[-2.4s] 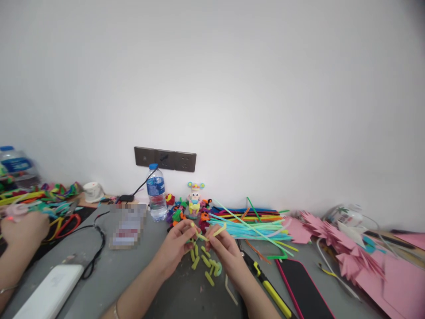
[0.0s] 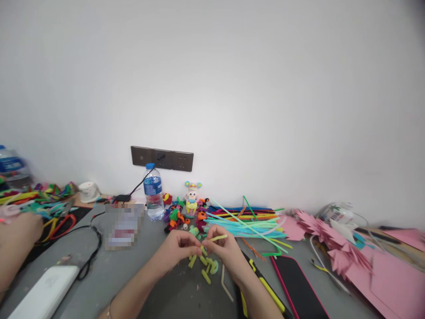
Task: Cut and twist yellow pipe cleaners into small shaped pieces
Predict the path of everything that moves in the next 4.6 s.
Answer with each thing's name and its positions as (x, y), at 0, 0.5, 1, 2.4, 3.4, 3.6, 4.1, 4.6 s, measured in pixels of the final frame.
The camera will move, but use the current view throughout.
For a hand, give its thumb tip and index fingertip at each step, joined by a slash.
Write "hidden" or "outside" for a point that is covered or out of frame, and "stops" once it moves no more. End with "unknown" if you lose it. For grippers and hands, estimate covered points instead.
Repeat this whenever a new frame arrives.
small twisted yellow pipe cleaner piece: (205, 246) (205, 242) (207, 249) (204, 248) (203, 235) (205, 239) stops
left hand: (206, 250)/(202, 253) (206, 246)/(203, 252) (207, 255)/(204, 258) (203, 251)/(193, 244) (204, 240)/(198, 241) (205, 244)/(199, 244) (208, 249)/(203, 251) (209, 250)/(203, 255)
right hand: (201, 240)/(210, 241) (206, 236)/(210, 238) (205, 246)/(207, 247) (195, 255)/(204, 250) (205, 235)/(207, 239) (206, 238)/(208, 238) (204, 239)/(210, 238) (207, 237)/(210, 236)

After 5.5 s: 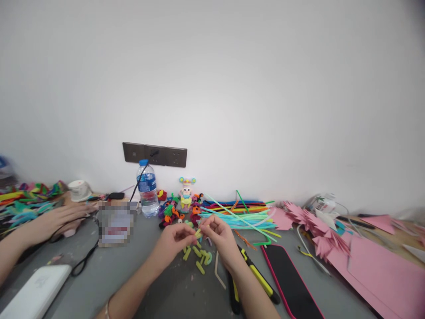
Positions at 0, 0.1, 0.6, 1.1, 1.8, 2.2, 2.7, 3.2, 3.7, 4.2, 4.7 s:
small twisted yellow pipe cleaner piece: (199, 233) (198, 233) (197, 232) (199, 238) (198, 240) (197, 238) (197, 247) (192, 249) (193, 249) (191, 236) (190, 232)
left hand: (199, 236)/(197, 239) (200, 238)/(197, 239) (196, 233)/(194, 237) (197, 238)/(195, 243) (199, 241)/(197, 250) (198, 241)/(195, 246) (199, 247)/(197, 249) (197, 246)/(192, 253) (198, 245)/(193, 253) (194, 232)/(190, 239) (190, 224)/(189, 229)
right hand: (201, 225)/(205, 229) (201, 225)/(206, 229) (200, 228)/(204, 227) (196, 235)/(199, 231) (196, 235)/(195, 219) (198, 233)/(195, 233) (196, 242)/(197, 245) (193, 245)/(194, 241) (195, 237)/(193, 237) (199, 230)/(197, 233) (196, 235)/(192, 239)

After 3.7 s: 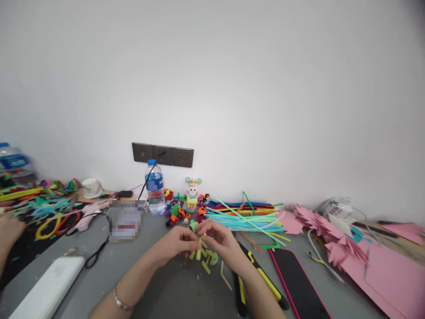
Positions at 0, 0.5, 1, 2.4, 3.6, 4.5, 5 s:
small twisted yellow pipe cleaner piece: (199, 248) (197, 235) (196, 231) (204, 239) (206, 247) (204, 239) (201, 255)
left hand: (204, 245)/(199, 252) (200, 231)/(197, 239) (196, 224)/(196, 228) (208, 241)/(200, 249) (207, 251)/(203, 259) (207, 241)/(201, 250) (200, 260)/(195, 262)
right hand: (202, 237)/(199, 236) (205, 230)/(203, 233) (203, 235)/(198, 238) (203, 232)/(201, 235) (211, 239)/(208, 244) (208, 232)/(204, 235) (221, 215)/(215, 217)

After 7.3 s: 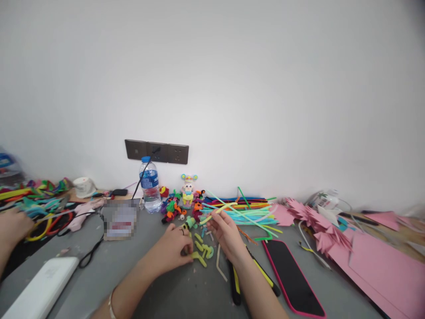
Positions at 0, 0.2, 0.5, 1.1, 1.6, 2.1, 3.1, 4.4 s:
small twisted yellow pipe cleaner piece: (196, 255) (195, 256) (196, 229) (194, 226) (195, 225) (195, 224) (190, 218) (193, 222)
long yellow pipe cleaner: (218, 211) (218, 211) (215, 211) (211, 215) (212, 215) (213, 214) (223, 222) (215, 225)
left hand: (194, 257)/(192, 257) (189, 254)/(191, 256) (196, 232)/(193, 235) (197, 223)/(192, 232) (194, 224)/(193, 229) (197, 229)/(195, 229) (190, 217)/(187, 222) (192, 218)/(191, 227)
right hand: (213, 213)/(213, 215) (213, 213)/(212, 216) (208, 217)/(207, 219) (196, 226)/(198, 229) (198, 223)/(200, 228) (199, 222)/(200, 228) (223, 208)/(210, 200) (195, 226)/(194, 225)

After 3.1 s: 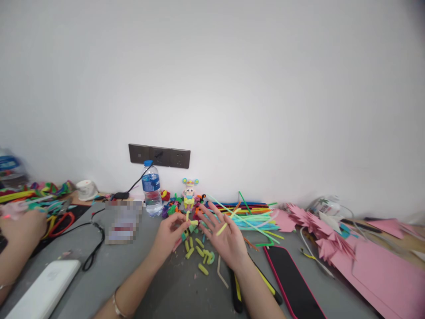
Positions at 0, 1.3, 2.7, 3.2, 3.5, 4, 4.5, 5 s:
small twisted yellow pipe cleaner piece: (192, 222) (194, 226) (197, 233) stops
left hand: (192, 221)/(188, 226) (194, 222)/(192, 231) (198, 234)/(195, 239) (200, 232)/(197, 237) (196, 224)/(193, 231) (195, 225)/(192, 231) (196, 228)/(194, 232) (198, 232)/(198, 233)
right hand: (224, 212)/(211, 204) (197, 230)/(196, 229) (200, 228)/(199, 235) (198, 231)/(201, 234) (200, 228)/(202, 231) (202, 225)/(203, 230) (200, 227)/(202, 233) (199, 229)/(201, 233)

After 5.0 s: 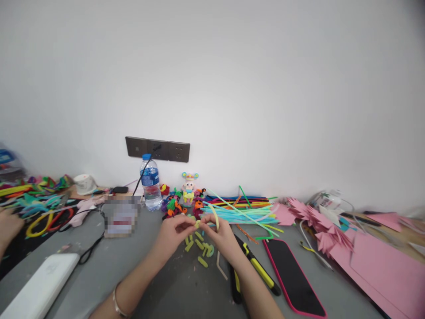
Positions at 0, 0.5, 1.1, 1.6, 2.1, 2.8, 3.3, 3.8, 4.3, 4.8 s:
long yellow pipe cleaner: (216, 218) (218, 219) (217, 218) (218, 218) (209, 229) (229, 223) (220, 220) stops
right hand: (199, 223)/(201, 227) (197, 226)/(198, 223) (198, 224)/(200, 229) (197, 224)/(200, 226) (200, 225)/(199, 228) (230, 204)/(221, 224) (203, 220)/(206, 223) (200, 223)/(205, 228) (202, 226)/(203, 227) (205, 230)/(205, 234)

